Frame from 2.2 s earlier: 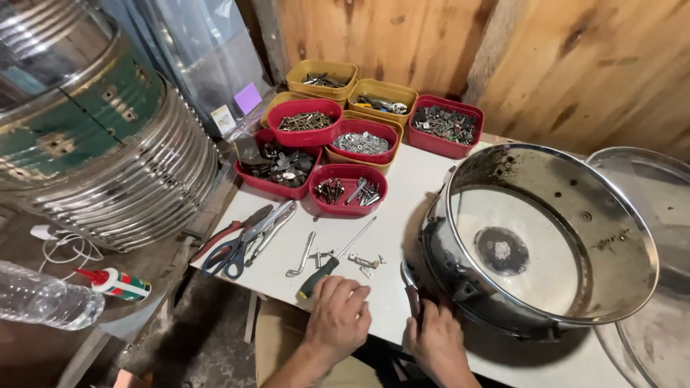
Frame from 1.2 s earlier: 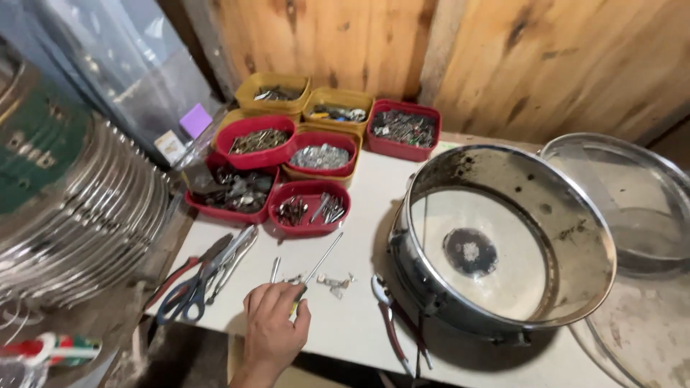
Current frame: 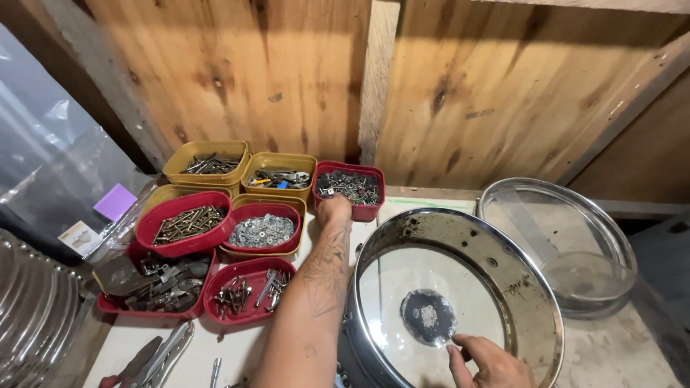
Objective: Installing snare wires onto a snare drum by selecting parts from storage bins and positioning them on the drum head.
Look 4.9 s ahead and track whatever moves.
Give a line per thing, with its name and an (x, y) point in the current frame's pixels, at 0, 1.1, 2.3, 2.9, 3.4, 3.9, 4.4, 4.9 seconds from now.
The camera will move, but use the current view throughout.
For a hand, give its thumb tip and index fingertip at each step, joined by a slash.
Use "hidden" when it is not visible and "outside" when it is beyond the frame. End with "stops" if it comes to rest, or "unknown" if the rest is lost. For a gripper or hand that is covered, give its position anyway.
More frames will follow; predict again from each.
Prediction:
red bin of mixed screws: (349, 189) (312, 339) outside outside outside outside outside outside
left hand: (334, 195)/(334, 211) (247, 336)/(242, 366) outside outside outside outside stops
right hand: (450, 347)/(454, 338) (470, 345)/(473, 334) outside outside outside outside outside outside

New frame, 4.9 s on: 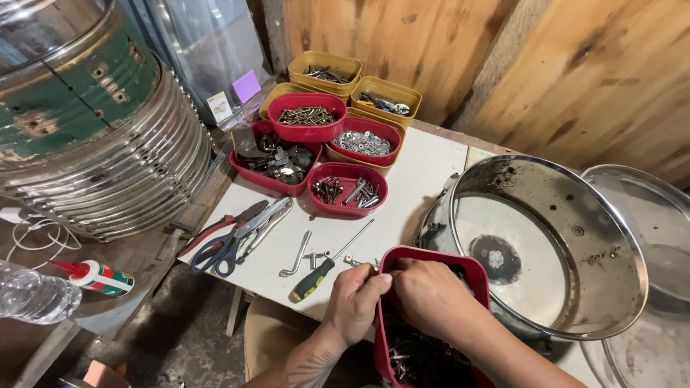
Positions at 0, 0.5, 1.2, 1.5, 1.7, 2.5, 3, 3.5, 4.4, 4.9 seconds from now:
red bin of mixed screws: (431, 321) (433, 324) (391, 240) (410, 142) (448, 117) (449, 133) stops
left hand: (386, 278)/(368, 294) (389, 281)/(371, 297) (344, 208)/(333, 206) (378, 131)/(363, 138) (427, 112)/(412, 123) (448, 129)/(446, 139) (381, 190)/(380, 185) (316, 289)/(315, 281) (375, 323)/(373, 326) (361, 296)/(355, 296)
right hand: (403, 293)/(396, 290) (405, 300)/(397, 293) (515, 288)/(512, 283) (525, 286)/(524, 282) (519, 286)/(519, 285) (513, 284)/(514, 284) (529, 284)/(525, 279) (455, 358)/(452, 371) (379, 323)/(376, 322) (377, 308)/(376, 306)

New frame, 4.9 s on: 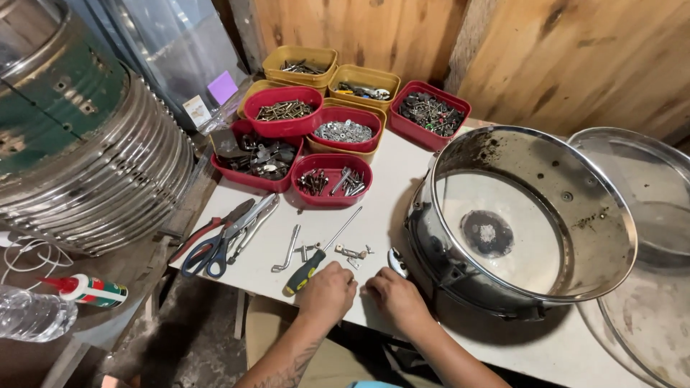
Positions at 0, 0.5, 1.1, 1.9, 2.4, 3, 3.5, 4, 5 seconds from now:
left hand: (355, 283)/(349, 284) (348, 259)/(346, 245) (398, 230)/(395, 213) (482, 214)/(469, 201) (482, 215)/(468, 201) (483, 215)/(472, 200) (495, 208)/(471, 198) (495, 213)/(479, 200) (500, 215)/(477, 204)
right hand: (371, 294)/(371, 292) (382, 255)/(377, 269) (524, 235)/(522, 237) (516, 249)/(517, 234) (520, 247)/(521, 233) (522, 246)/(526, 237) (519, 240)/(531, 231) (530, 237)/(529, 229) outside

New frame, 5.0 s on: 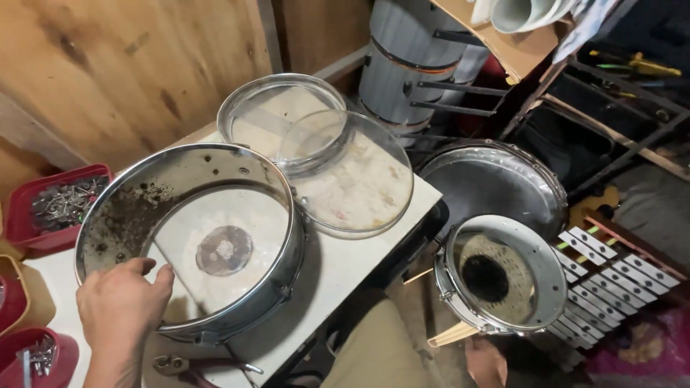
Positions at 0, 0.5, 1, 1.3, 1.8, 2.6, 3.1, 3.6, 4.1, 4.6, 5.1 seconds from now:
stained clear drum head: (346, 170) (346, 170) (346, 170) (354, 171) (401, 174) (389, 199) stops
clear drum head: (281, 119) (281, 119) (281, 119) (281, 119) (281, 119) (281, 119) (281, 119) (281, 119) (282, 118) (281, 114) (298, 96)
right hand: (466, 336)/(469, 348) (438, 281)/(437, 288) (397, 234)/(389, 241) (381, 222)/(379, 229) (454, 211)/(450, 204) (432, 243)/(429, 248) (455, 220)/(456, 223) (330, 165)/(328, 169) (307, 152)/(306, 150) (305, 144)/(311, 146) (337, 136)/(337, 134)

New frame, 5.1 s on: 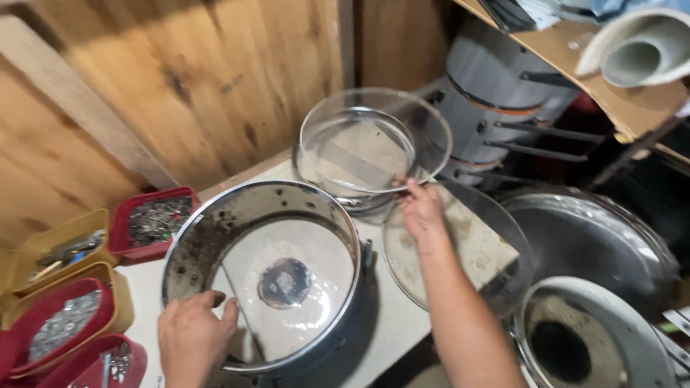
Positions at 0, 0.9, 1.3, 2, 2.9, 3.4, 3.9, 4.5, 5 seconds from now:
clear drum head: (375, 140) outside (625, 355) (597, 357) (560, 303) stops
chrome drum hoop: (355, 154) (355, 154) (355, 154) (355, 154) (354, 159) (355, 156) (348, 151) (343, 144) (265, 259)
left hand: (232, 301)/(223, 300) (235, 300)/(224, 298) (233, 301)/(223, 299) (236, 298)/(225, 298) (234, 303)/(224, 308) (231, 303)/(224, 308) (231, 302)/(223, 309) (228, 296)/(215, 291) (167, 316)/(161, 315)
right hand: (408, 180)/(408, 178) outside outside outside (390, 215)/(384, 207) (370, 199)/(360, 202) (367, 196)/(350, 191) (315, 209)/(318, 195) (210, 352)/(211, 341)

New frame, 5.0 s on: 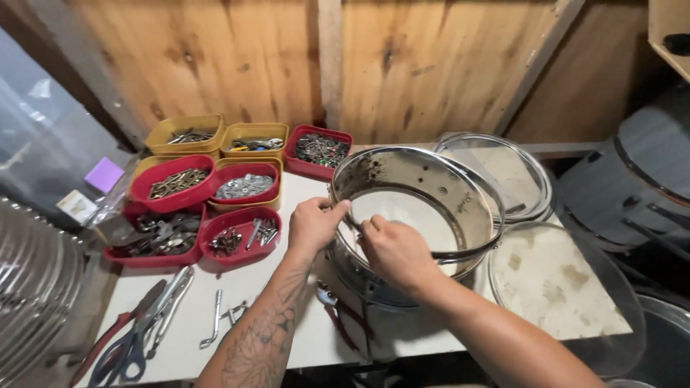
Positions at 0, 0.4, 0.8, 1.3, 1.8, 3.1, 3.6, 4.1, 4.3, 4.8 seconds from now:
chrome drum hoop: (417, 202) (404, 203) (401, 205) (398, 202) (403, 210) (407, 216) stops
left hand: (349, 201)/(332, 203) (335, 217)/(325, 209) (332, 216)/(321, 209) (326, 204)/(321, 191) (332, 209)/(328, 197) (334, 213)/(327, 206) (329, 212)/(322, 205) (195, 264)/(194, 258) (174, 314)/(173, 310) (222, 327)/(219, 320)
right hand: (365, 240)/(369, 233) (392, 223)/(391, 207) (443, 264)/(442, 244) (430, 278)/(429, 264) (422, 288)/(424, 275) (417, 298)/(421, 274) (413, 307)/(421, 273) (440, 286)/(455, 265) (426, 282)/(433, 264) (400, 248)/(403, 233)

